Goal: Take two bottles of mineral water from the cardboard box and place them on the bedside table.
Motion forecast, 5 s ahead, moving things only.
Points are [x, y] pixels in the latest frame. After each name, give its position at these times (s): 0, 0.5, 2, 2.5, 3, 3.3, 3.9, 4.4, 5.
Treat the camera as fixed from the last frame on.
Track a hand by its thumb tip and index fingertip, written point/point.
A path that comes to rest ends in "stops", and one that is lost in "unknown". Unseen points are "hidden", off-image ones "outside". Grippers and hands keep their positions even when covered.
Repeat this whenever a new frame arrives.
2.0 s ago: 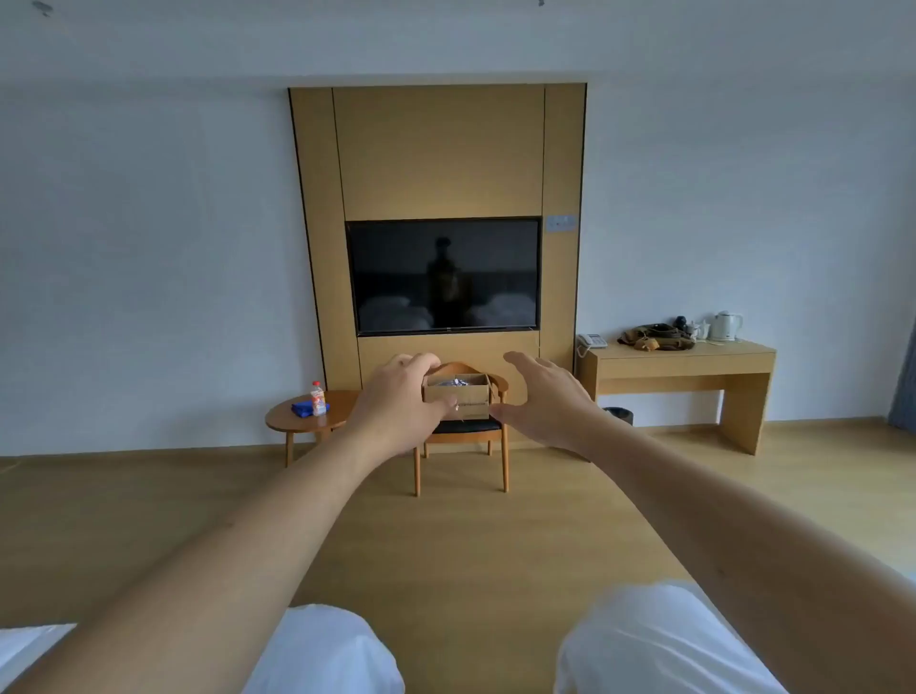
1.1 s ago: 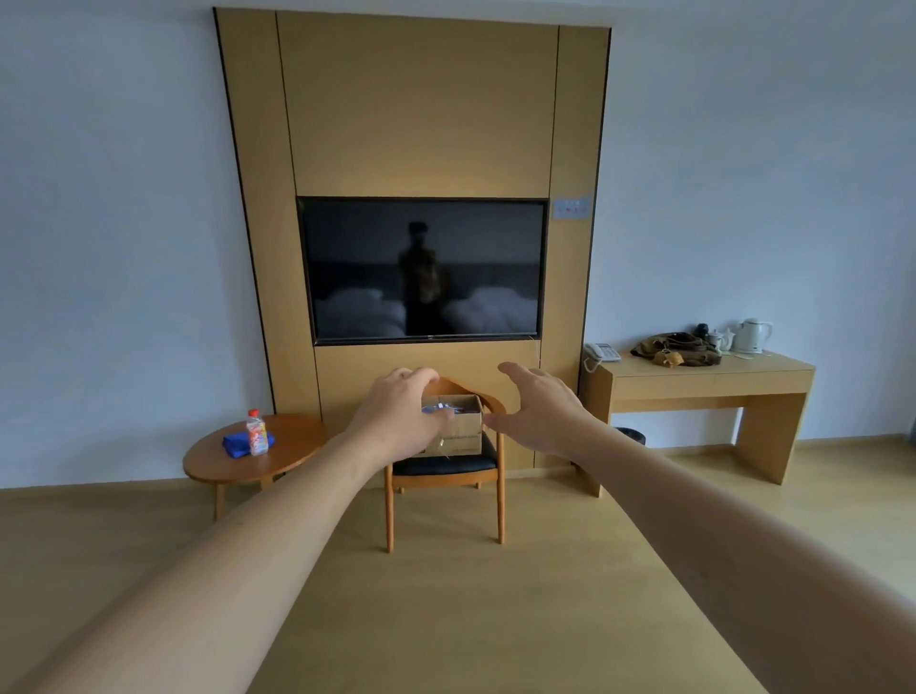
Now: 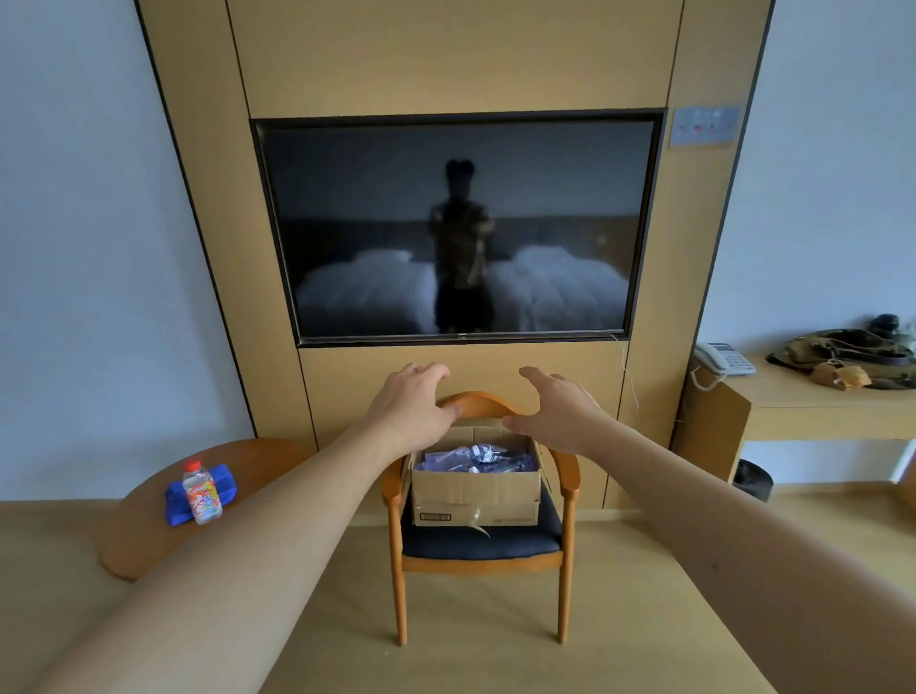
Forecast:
clear water bottle with white cap: hidden hidden [454, 454] [451, 462] [466, 415] [476, 370] [517, 326] [591, 342] [817, 587]
clear water bottle with white cap: hidden hidden [503, 447] [497, 460] [490, 419] [504, 374] [545, 331] [608, 353] outside
left hand: [462, 401]/[448, 366] [452, 354]/[447, 337] [464, 457]/[457, 450] [450, 466]/[453, 458] [469, 413]/[467, 410] [486, 352]/[486, 369] [530, 319]/[529, 323] [603, 339]/[607, 342] [836, 619]/[875, 615]
right hand: [502, 415]/[519, 364] [466, 369]/[484, 343] [488, 439]/[507, 456] [487, 446]/[499, 459] [490, 413]/[483, 426] [501, 365]/[497, 378] [533, 323]/[538, 335] [599, 346]/[601, 353] [827, 661]/[831, 677]

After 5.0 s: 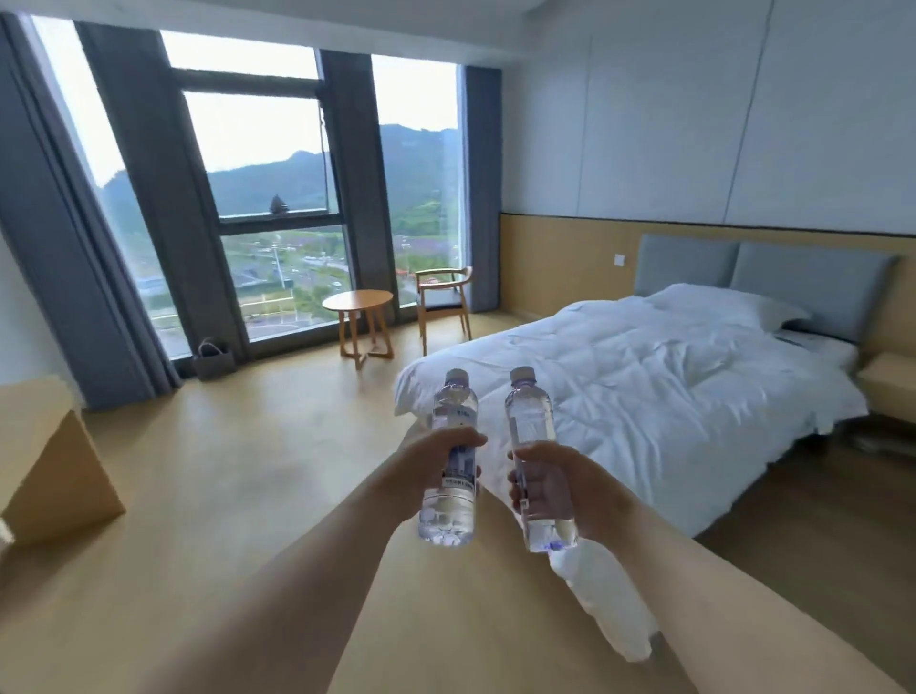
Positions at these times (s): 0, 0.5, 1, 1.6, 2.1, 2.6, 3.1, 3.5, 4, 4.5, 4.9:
clear water bottle with white cap: [451, 459] [697, 405] [792, 367] [893, 336] outside outside outside outside outside outside outside
clear water bottle with white cap: [538, 462] [785, 425] [871, 382] outside outside outside outside outside outside outside outside
left hand: [487, 447]/[469, 434] [733, 403]/[717, 392] [827, 362]/[821, 357] outside/[915, 328] outside outside outside outside outside outside outside
right hand: [512, 459]/[512, 464] [756, 409]/[758, 420] [841, 361]/[847, 377] outside outside outside outside outside outside outside outside

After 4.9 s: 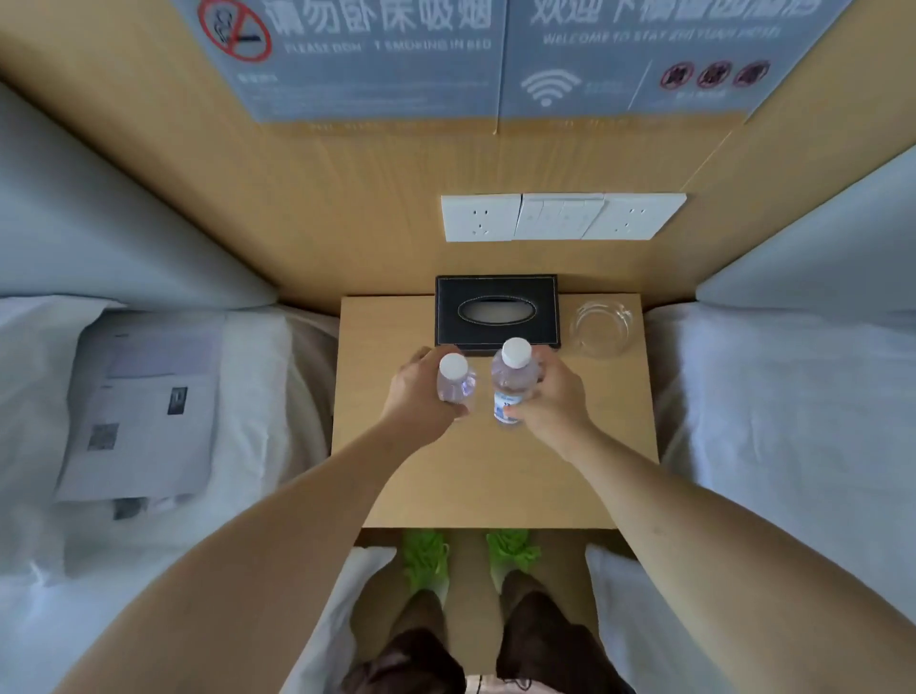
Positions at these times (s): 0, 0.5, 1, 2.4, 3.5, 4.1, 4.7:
clear water bottle with white cap: [514, 381] [500, 360] [502, 364] hidden hidden hidden hidden
left hand: [465, 412]/[461, 360] [459, 392]/[454, 342] [460, 400]/[448, 334] unknown
right hand: [508, 410]/[516, 367] [491, 386]/[498, 345] [498, 391]/[511, 343] unknown

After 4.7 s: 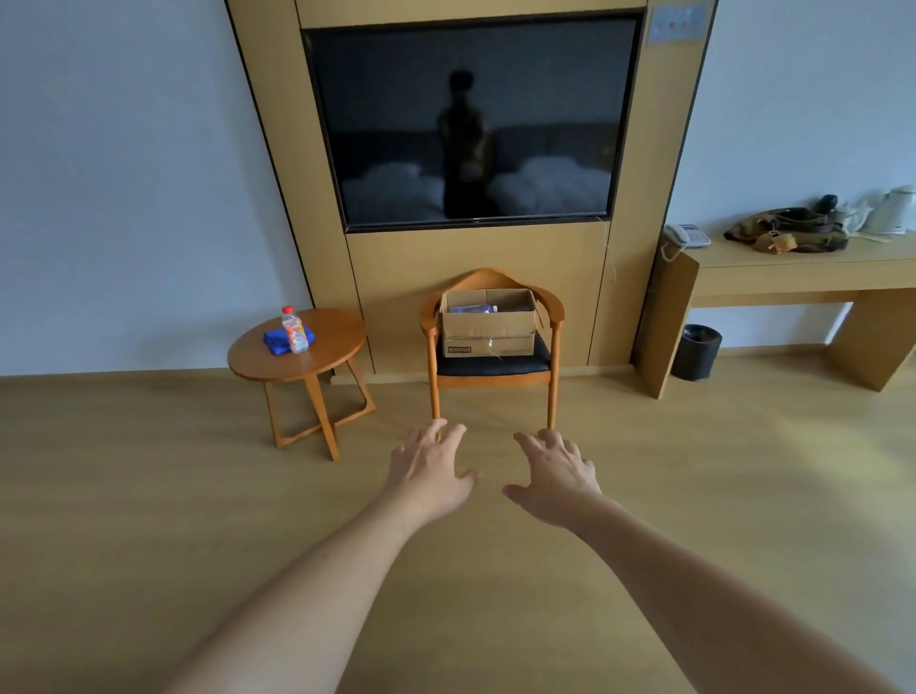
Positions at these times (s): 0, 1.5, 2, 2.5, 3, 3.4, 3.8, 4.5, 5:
clear water bottle with white cap: hidden [474, 312] [474, 312] [474, 312] [476, 312] [478, 313] [475, 299] [506, 246] [565, 239]
clear water bottle with white cap: hidden [505, 314] [505, 314] [505, 314] [505, 321] [507, 322] [503, 302] [531, 249] [586, 251]
left hand: [479, 466]/[463, 425] [478, 285]/[470, 277] [481, 286]/[476, 282] [476, 298]/[474, 295] [475, 314]/[477, 307] [476, 314]/[478, 308] [482, 297]/[477, 296] [517, 242]/[517, 244] [575, 239]/[578, 235]
right hand: [503, 486]/[517, 429] [495, 291]/[501, 284] [496, 293]/[502, 289] [499, 307]/[499, 303] [507, 319]/[497, 317] [506, 322]/[499, 319] [498, 304]/[501, 299] [523, 239]/[532, 250] [579, 240]/[589, 246]

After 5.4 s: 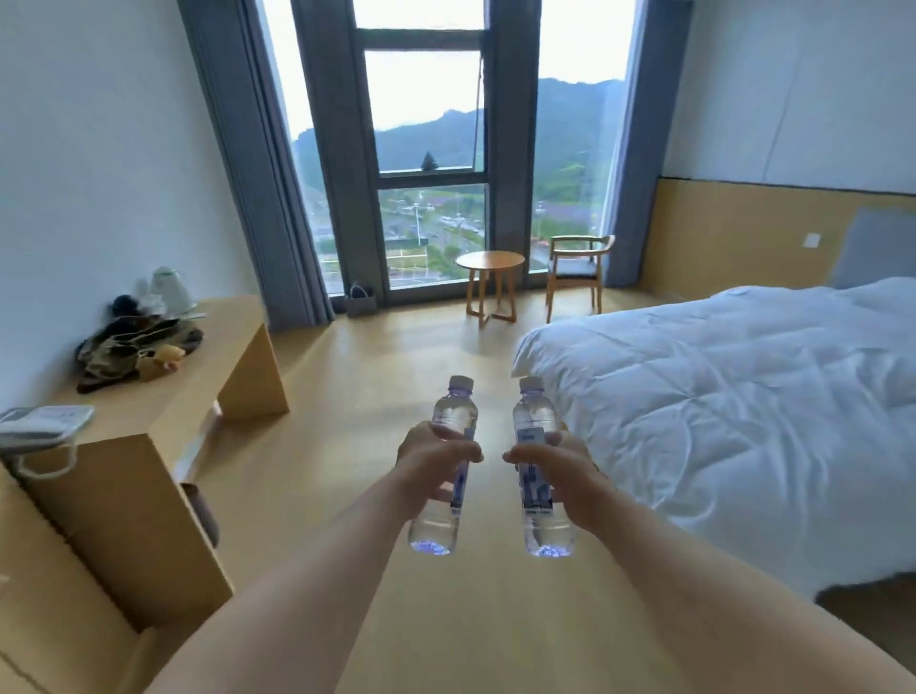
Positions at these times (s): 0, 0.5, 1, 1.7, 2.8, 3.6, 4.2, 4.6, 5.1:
clear water bottle with white cap: [444, 468] [753, 431] outside outside outside outside outside outside outside
clear water bottle with white cap: [541, 468] [862, 493] outside outside outside outside outside outside outside
left hand: [484, 459]/[466, 444] [801, 436]/[785, 425] outside outside outside outside outside outside outside
right hand: [502, 460]/[518, 452] [822, 455]/[842, 460] outside outside outside outside outside outside outside

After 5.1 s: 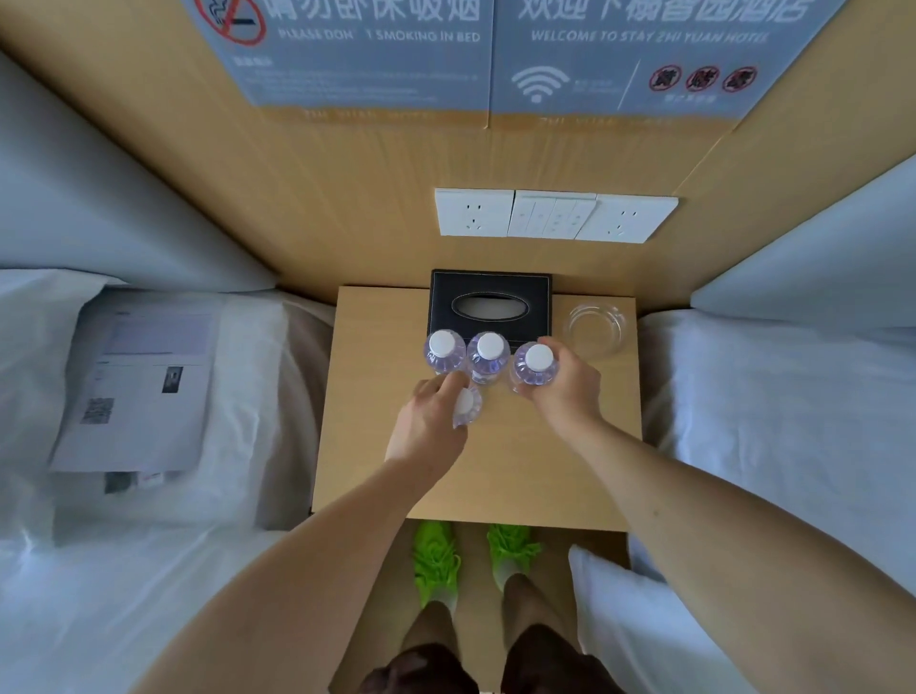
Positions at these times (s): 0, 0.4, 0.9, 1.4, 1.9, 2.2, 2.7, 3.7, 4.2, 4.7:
left hand: [451, 429]/[464, 391] [451, 423]/[468, 383] [449, 421]/[462, 377] [435, 374]/[440, 322] [591, 367]/[621, 284] outside unknown
right hand: [512, 384]/[533, 346] [511, 377]/[535, 337] [511, 378]/[549, 328] [536, 375]/[563, 311] [653, 449]/[722, 369] outside unknown

